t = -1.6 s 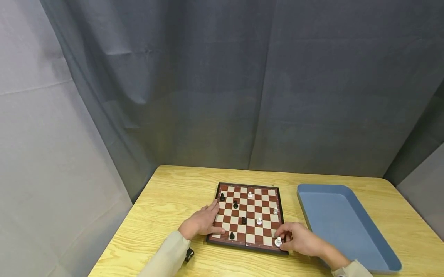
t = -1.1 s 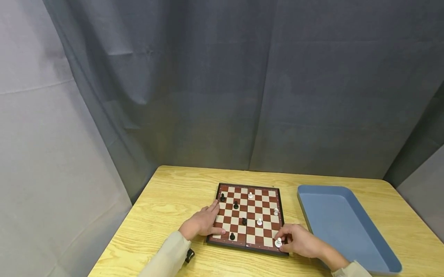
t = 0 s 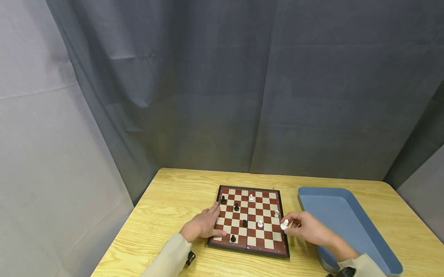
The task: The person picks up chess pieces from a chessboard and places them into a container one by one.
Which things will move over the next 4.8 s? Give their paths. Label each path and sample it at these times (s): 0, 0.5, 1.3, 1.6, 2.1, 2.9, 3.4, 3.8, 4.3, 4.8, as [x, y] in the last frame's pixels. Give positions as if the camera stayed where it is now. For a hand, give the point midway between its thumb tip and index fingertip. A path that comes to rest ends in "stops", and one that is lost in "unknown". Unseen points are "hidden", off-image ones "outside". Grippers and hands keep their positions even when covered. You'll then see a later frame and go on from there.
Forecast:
white chess piece: [284, 225] [294, 208] [305, 196] [309, 194] [311, 197] [308, 206] stops
right hand: [287, 226] [296, 211] [307, 198] [310, 197] [313, 199] [314, 199] [309, 195] [300, 196] [289, 201] [282, 208]

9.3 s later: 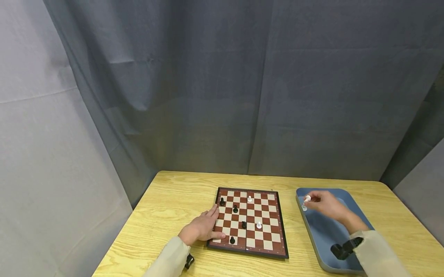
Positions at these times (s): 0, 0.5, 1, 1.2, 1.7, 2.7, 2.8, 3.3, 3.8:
white chess piece: [307, 199] [315, 202] [319, 206] [320, 207] [321, 221] stops
right hand: [308, 202] [315, 205] [320, 209] [321, 209] [321, 209] [300, 205] [297, 206] [285, 210] [274, 217]

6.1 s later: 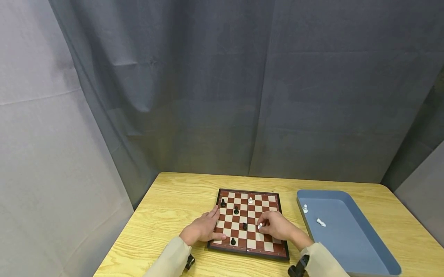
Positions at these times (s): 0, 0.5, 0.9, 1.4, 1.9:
right hand: [263, 225] [264, 224] [266, 223] [270, 219] unknown

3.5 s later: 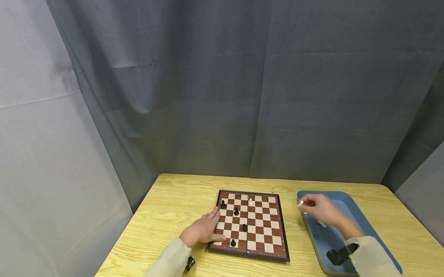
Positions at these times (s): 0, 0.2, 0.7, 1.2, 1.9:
white chess pawn: [300, 203] [305, 204] [310, 207] [313, 211] [309, 223]
right hand: [301, 204] [305, 206] [311, 210] [314, 213] [313, 213]

